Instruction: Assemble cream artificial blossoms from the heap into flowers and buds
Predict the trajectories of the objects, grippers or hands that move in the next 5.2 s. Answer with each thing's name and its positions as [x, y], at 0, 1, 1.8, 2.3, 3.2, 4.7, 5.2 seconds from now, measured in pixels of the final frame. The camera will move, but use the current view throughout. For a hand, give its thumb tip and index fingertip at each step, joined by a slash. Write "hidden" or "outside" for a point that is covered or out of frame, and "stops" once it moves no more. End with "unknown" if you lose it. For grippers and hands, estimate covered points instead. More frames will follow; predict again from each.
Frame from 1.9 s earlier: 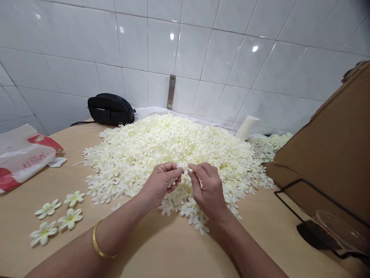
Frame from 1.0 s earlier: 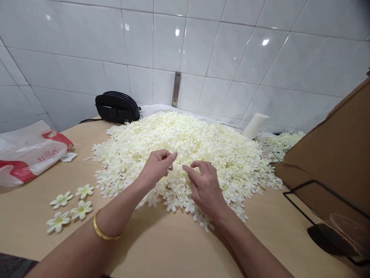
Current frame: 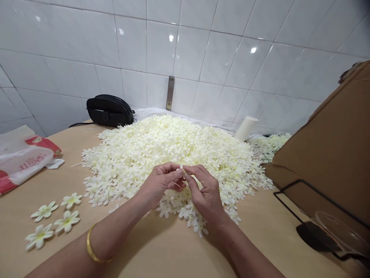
cream blossom piece on thin stem: [182, 171] [181, 174] [186, 172] [184, 172] [187, 175] [180, 178] [179, 175]
left hand: [185, 172]/[186, 174] [183, 167]/[177, 179] [187, 178]/[187, 177] [186, 175]/[184, 176] [186, 176]/[181, 179] [181, 179]/[179, 183] [178, 177]/[180, 181]
right hand: [189, 177]/[181, 169] [185, 177]/[180, 171] [191, 175]/[184, 174] [192, 174]/[185, 174] [193, 170]/[192, 174] [188, 178]/[181, 179] [185, 180]/[185, 168]

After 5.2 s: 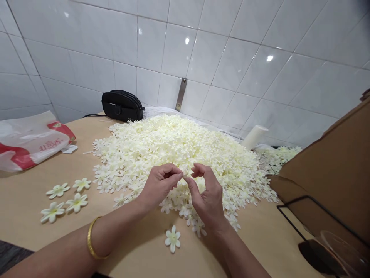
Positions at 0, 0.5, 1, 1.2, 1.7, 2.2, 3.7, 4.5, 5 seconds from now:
cream blossom piece on thin stem: [185, 173] [186, 175] [199, 171] [195, 172] [192, 177] [193, 176] [195, 169] [189, 174] [186, 173]
left hand: [184, 175]/[185, 179] [183, 175]/[182, 181] [176, 168]/[172, 171] [174, 170]/[169, 172] [174, 165]/[172, 169] [172, 165]/[170, 166] [194, 176]/[190, 174] [191, 174]/[190, 180] [190, 176]/[188, 166]
right hand: [190, 178]/[191, 167] [194, 176]/[189, 178] [203, 173]/[198, 173] [200, 177]/[193, 173] [191, 178]/[184, 174] [193, 176]/[187, 177] [203, 170]/[197, 170] [196, 173]/[188, 174] [191, 175]/[185, 178]

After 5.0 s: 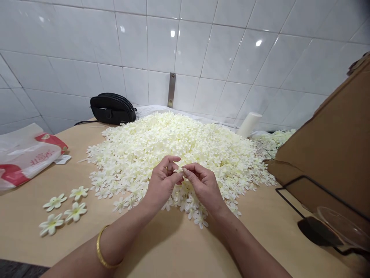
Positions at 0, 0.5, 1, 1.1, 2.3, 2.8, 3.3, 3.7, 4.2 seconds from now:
cream blossom piece on thin stem: [181, 169] [187, 170] [184, 169] [185, 169] [185, 171] [186, 172] [183, 171] [187, 170] [194, 164]
left hand: [186, 172]/[182, 162] [186, 171]/[184, 175] [182, 163]/[185, 173] [184, 167]/[187, 174] [185, 170]/[184, 171] [186, 173]/[183, 172] [184, 171]/[180, 171] [183, 172]/[179, 171] [172, 161]/[168, 161]
right hand: [187, 170]/[181, 174] [193, 167]/[190, 170] [191, 171]/[185, 173] [192, 170]/[187, 173] [190, 170]/[185, 174] [190, 170]/[186, 175] [189, 173]/[183, 173] [192, 168]/[189, 171] [199, 162]/[199, 165]

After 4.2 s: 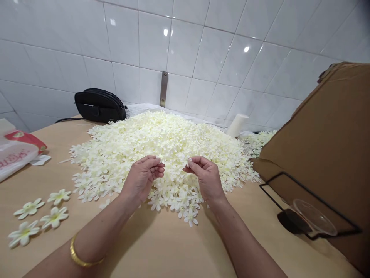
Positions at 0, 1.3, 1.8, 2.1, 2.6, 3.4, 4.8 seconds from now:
cream blossom piece on thin stem: [185, 162] [175, 167] [175, 170] [173, 169] [185, 162] [174, 168] [188, 162]
left hand: [162, 160]/[158, 160] [175, 169]/[173, 169] [176, 172]/[173, 171] [175, 170]/[173, 171] [163, 162]/[159, 160] [173, 169]/[172, 170] [181, 201]/[183, 200]
right hand: [190, 160]/[190, 163] [180, 168]/[176, 170] [180, 169]/[176, 174] [178, 173]/[170, 171] [190, 162]/[185, 166] [180, 170]/[174, 171] [193, 161]/[191, 168]

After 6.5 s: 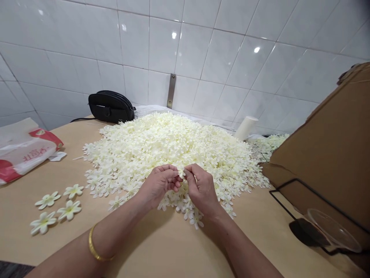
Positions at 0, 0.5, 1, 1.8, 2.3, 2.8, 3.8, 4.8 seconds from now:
cream blossom piece on thin stem: [182, 173] [193, 166] [181, 171] [183, 174] [183, 166] [177, 170] [180, 171] [183, 171]
cream blossom: hidden [196, 203] [180, 172] hidden hidden hidden hidden hidden
left hand: [181, 175]/[178, 174] [191, 200]/[190, 200] [181, 169]/[177, 174] [184, 174]/[179, 177] [163, 154]/[159, 161] [179, 165]/[174, 174] [182, 171]/[177, 175] [184, 173]/[180, 174]
right hand: [187, 172]/[184, 179] [196, 167]/[192, 173] [187, 172]/[183, 173] [189, 172]/[186, 179] [187, 168]/[183, 168] [183, 174]/[178, 170] [189, 171]/[183, 175] [187, 172]/[186, 178]

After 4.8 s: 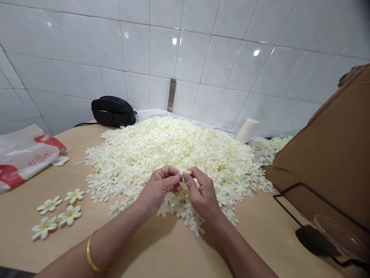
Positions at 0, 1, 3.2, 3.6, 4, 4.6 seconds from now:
cream blossom piece on thin stem: [183, 175] [189, 178] [178, 173] [172, 177] [172, 179] [167, 175]
left hand: [183, 177]/[180, 178] [189, 178]/[187, 182] unknown
right hand: [187, 175]/[186, 182] [191, 170]/[192, 182] [184, 181]/[179, 177] [180, 181]/[173, 177] [181, 183]/[172, 181] [176, 178]/[172, 184]

